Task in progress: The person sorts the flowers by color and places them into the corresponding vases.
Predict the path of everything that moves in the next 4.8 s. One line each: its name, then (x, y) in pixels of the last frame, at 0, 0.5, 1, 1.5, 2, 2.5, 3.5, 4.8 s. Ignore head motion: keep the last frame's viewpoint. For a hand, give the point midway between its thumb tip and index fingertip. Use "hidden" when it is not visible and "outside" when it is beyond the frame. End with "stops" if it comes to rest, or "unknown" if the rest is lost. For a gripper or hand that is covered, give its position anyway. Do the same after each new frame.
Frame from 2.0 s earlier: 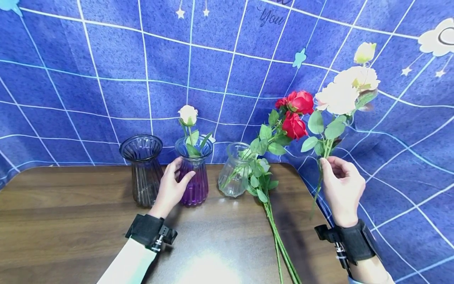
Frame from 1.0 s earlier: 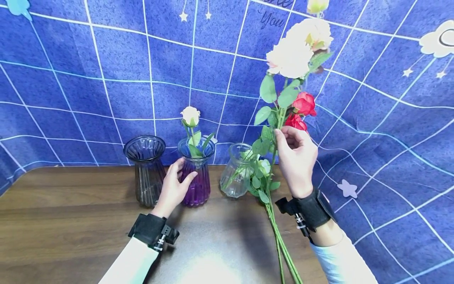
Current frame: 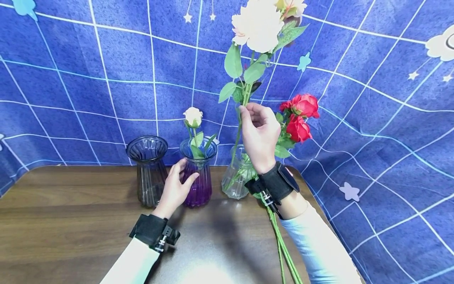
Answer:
pale pink flower spray with bud: (255, 54) (249, 51) (244, 50) (237, 54) (232, 68) (226, 77) (223, 88) (219, 100)
right hand: (239, 107) (230, 101) (225, 99) (220, 101) (215, 110) (211, 118) (208, 126) (205, 137)

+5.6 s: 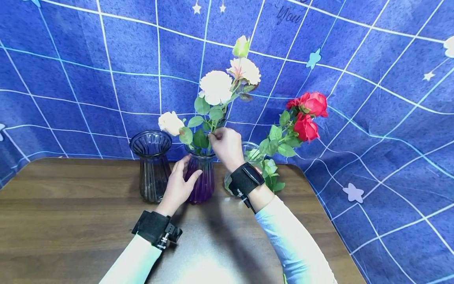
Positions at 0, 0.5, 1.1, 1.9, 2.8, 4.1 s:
pale pink flower spray with bud: (219, 99) (227, 101) (220, 110) (227, 114) (224, 120) (222, 129)
right hand: (205, 137) (207, 135) (205, 134) (213, 129) (213, 129) (215, 151)

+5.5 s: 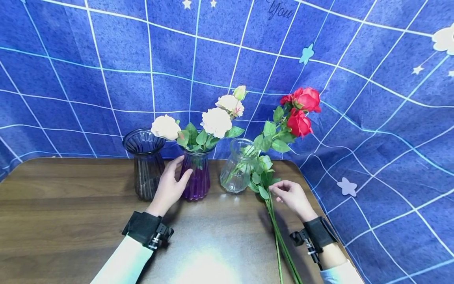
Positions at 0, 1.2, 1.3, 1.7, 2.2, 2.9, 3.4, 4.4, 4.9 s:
large light green rose: hidden (267, 198) (267, 198) (267, 198) (267, 198) (267, 197) (270, 195) (290, 187) (311, 178)
left hand: (182, 162) (144, 169) (140, 169) (133, 167) (135, 164) stops
right hand: (266, 188) (265, 213) (265, 213) (264, 213) (265, 211) (266, 210) (268, 207) (285, 192) (303, 187)

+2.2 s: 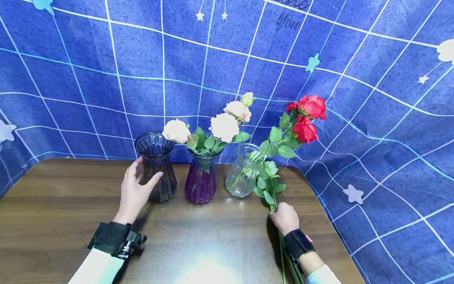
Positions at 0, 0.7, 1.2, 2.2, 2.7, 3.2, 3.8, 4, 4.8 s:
large light green rose: (272, 202) (273, 201) (276, 200) (296, 192) (317, 183) (346, 169) (340, 128) (315, 111) (227, 66)
right hand: (270, 216) (272, 214) (274, 211) (290, 197) (309, 192) (332, 179) (321, 143) (298, 128) (212, 81)

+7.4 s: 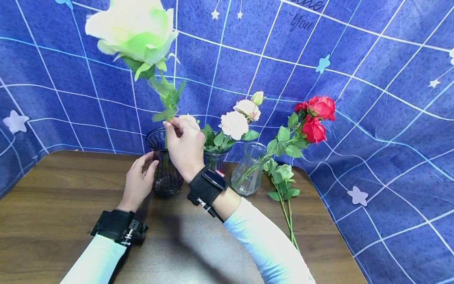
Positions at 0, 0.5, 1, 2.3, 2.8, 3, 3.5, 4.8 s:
large light green rose: (157, 79) (151, 95) (163, 109) (181, 119) (169, 122) stops
right hand: (161, 122) (163, 133) (168, 140) (172, 145) (175, 151) (180, 153) (217, 161) (297, 192)

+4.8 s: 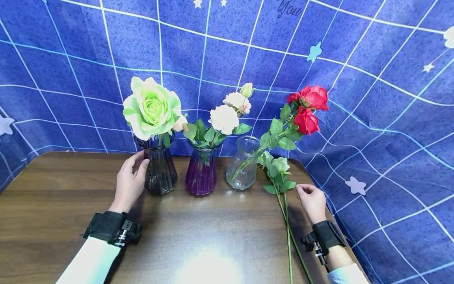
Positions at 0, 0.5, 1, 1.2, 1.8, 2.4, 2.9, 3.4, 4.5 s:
small pale green rose: (285, 196) (285, 196) (285, 196) (285, 196) (285, 196) (288, 195) (300, 191) (320, 181) (321, 136)
right hand: (292, 186) (291, 195) (284, 201) (282, 203) (281, 202) (285, 201) (296, 197) (313, 187) (302, 153)

